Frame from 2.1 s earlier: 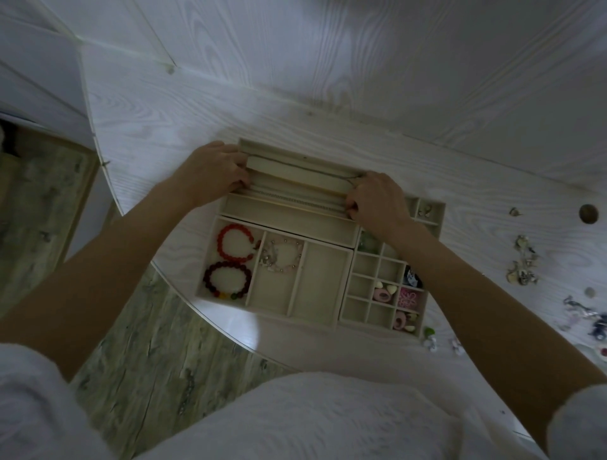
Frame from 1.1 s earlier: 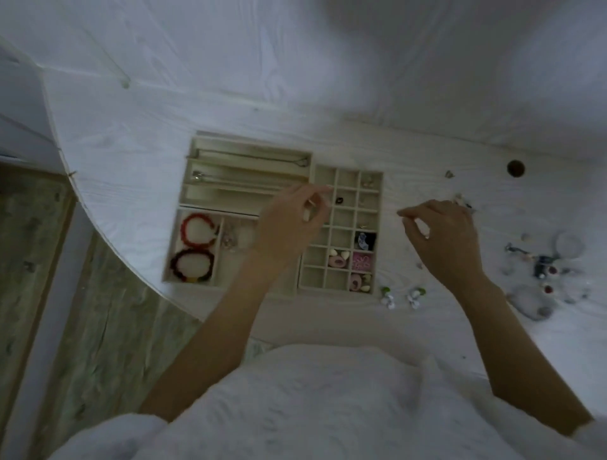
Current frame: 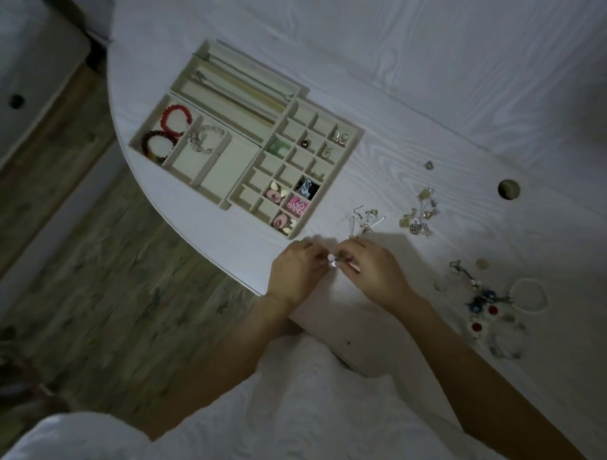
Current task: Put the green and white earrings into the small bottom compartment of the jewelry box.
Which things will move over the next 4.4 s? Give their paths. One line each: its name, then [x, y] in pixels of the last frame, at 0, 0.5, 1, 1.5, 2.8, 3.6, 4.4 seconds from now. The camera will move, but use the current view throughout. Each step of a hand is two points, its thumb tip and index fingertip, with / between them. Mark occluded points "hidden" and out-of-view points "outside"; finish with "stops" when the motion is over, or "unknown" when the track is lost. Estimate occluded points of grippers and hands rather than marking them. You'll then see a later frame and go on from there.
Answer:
green and white earring: [333, 259] [255, 193] [253, 200] [253, 199] [259, 197] stops
green and white earring: [303, 247] [303, 247] [303, 247] [303, 247] [304, 245] [243, 195] [243, 195]
left hand: [330, 260]/[326, 255] [239, 195]/[240, 195] [229, 204]/[232, 195] [230, 201]/[227, 192] [246, 220]/[244, 204] [238, 193]/[241, 189] [235, 210]/[241, 200]
right hand: [337, 262]/[337, 254] [257, 195]/[255, 184] [262, 192]/[255, 189] [256, 194]/[250, 189] [298, 246]/[307, 241] [250, 198]/[242, 184] [254, 199]/[248, 190]

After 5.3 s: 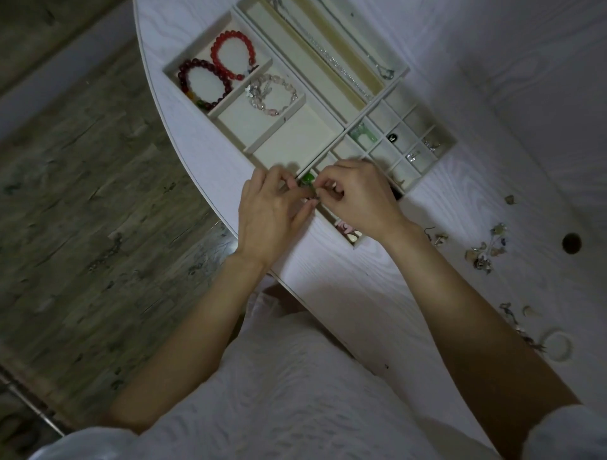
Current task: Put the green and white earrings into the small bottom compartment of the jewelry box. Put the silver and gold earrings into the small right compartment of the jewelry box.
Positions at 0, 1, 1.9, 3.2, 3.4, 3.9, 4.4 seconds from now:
thin dangling hook earring: hidden hidden hidden [461, 259] [462, 258] [447, 185] [387, 147]
left hand: [312, 196]/[309, 189] [310, 198]/[308, 192] [327, 194]/[330, 181] [424, 250]/[428, 239] [429, 251]/[434, 243] [430, 191]/[432, 174] [385, 142]/[380, 133]
right hand: [319, 189]/[318, 186] [325, 181]/[318, 179] [368, 201]/[360, 195] [456, 265]/[463, 250] [459, 267]/[470, 256] [458, 192]/[457, 188] [390, 153]/[396, 150]

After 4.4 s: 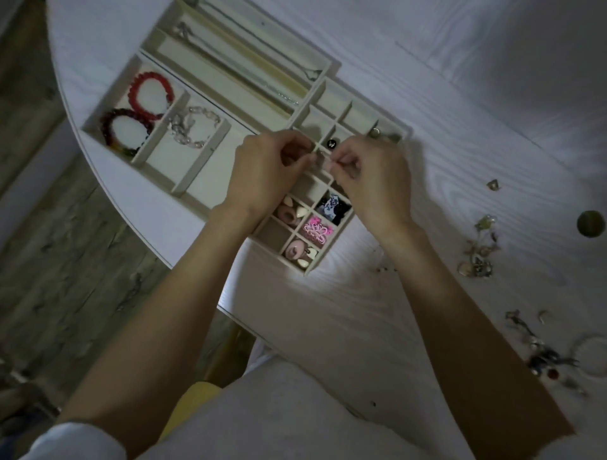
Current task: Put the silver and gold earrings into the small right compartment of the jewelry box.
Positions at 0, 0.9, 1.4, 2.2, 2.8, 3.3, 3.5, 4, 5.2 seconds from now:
thin dangling hook earring: [384, 269] [384, 269] [384, 269] [399, 243] [339, 193] [332, 160] [327, 165] [322, 166] [327, 166]
left hand: [317, 152]/[313, 143] [298, 170]/[310, 160] [368, 250]/[365, 228] [397, 248]/[394, 243] [331, 187]/[333, 180] [304, 139]/[316, 117] [282, 147]/[300, 143] [299, 166]/[315, 153] [375, 240]/[373, 216]
right hand: [327, 163]/[333, 157] [340, 172]/[338, 169] [432, 257]/[428, 245] [414, 265]/[411, 247] [341, 209]/[352, 195] [339, 159]/[333, 149] [347, 163]/[339, 158] [340, 175]/[331, 172] [436, 245]/[440, 228]

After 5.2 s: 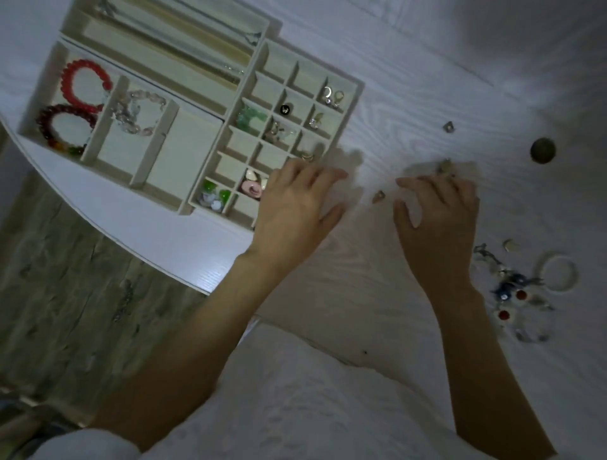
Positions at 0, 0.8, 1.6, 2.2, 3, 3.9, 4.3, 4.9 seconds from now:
small silver and gold earring: [378, 196] hidden [346, 156] [318, 121] [325, 124] stops
left hand: [341, 200]/[336, 177] [306, 182]/[315, 161] [310, 187]/[319, 160] [311, 183]/[319, 154] [313, 179]/[318, 157] stops
right hand: [400, 196]/[402, 179] [377, 194]/[381, 199] [345, 154]/[352, 147] [326, 125]/[320, 124] [330, 111]/[334, 114] [329, 109]/[328, 115] [341, 102]/[334, 103] [332, 103]/[332, 106]

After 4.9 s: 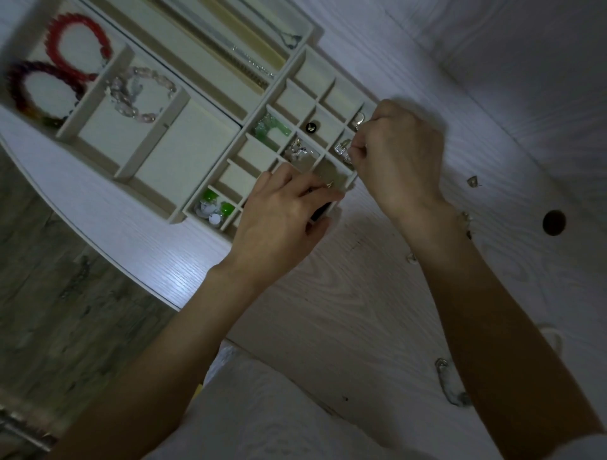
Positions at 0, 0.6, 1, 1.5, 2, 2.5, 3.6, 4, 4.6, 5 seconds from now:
round black stud earring: hidden hidden hidden hidden hidden hidden [458, 233] [480, 243] [348, 145] [322, 117]
left hand: [332, 207]/[337, 190] [333, 208]/[335, 191] [334, 208]/[337, 191] [331, 210]/[336, 191] [330, 210]/[335, 191] [330, 210]/[335, 193] [322, 213]/[331, 193] [324, 215]/[334, 196] [288, 198]/[298, 177] [218, 161]/[221, 140]
right hand: [365, 131]/[362, 134] [367, 147]/[369, 155] [363, 160]/[359, 167] [370, 154]/[367, 159] [372, 154]/[368, 154] [362, 162]/[355, 164] [456, 234]/[457, 225] [478, 238]/[480, 235] [348, 144]/[347, 132] [328, 116]/[322, 104]

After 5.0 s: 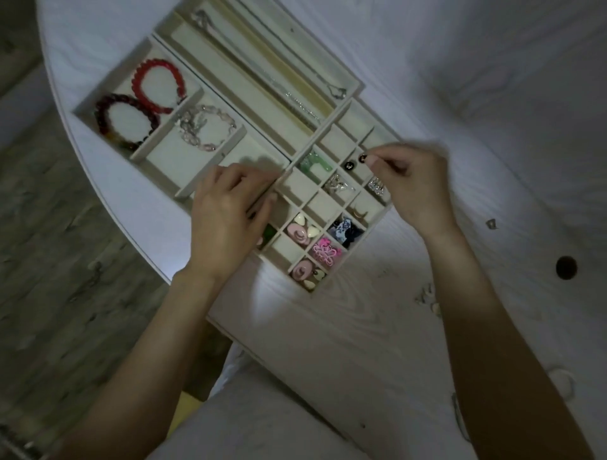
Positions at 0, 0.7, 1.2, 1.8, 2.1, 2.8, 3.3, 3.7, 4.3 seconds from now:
round black stud earring: [362, 158] [360, 173] [359, 175] [357, 174] [359, 176] [358, 177] [353, 172] [360, 177] [360, 177]
left hand: [268, 188]/[272, 170] [273, 182]/[278, 166] [272, 181]/[277, 168] [274, 180]/[277, 167] [274, 181]/[279, 166] [273, 182]/[278, 167] [273, 180]/[278, 165] [275, 179]/[279, 164] [343, 257]/[351, 232]
right hand: [367, 157]/[362, 146] [369, 162]/[368, 161] [367, 160]/[366, 161] [366, 166]/[361, 162] [364, 165]/[366, 164] [362, 156]/[365, 156] [353, 158]/[358, 161] [386, 152]/[382, 162] [426, 320]/[430, 300]

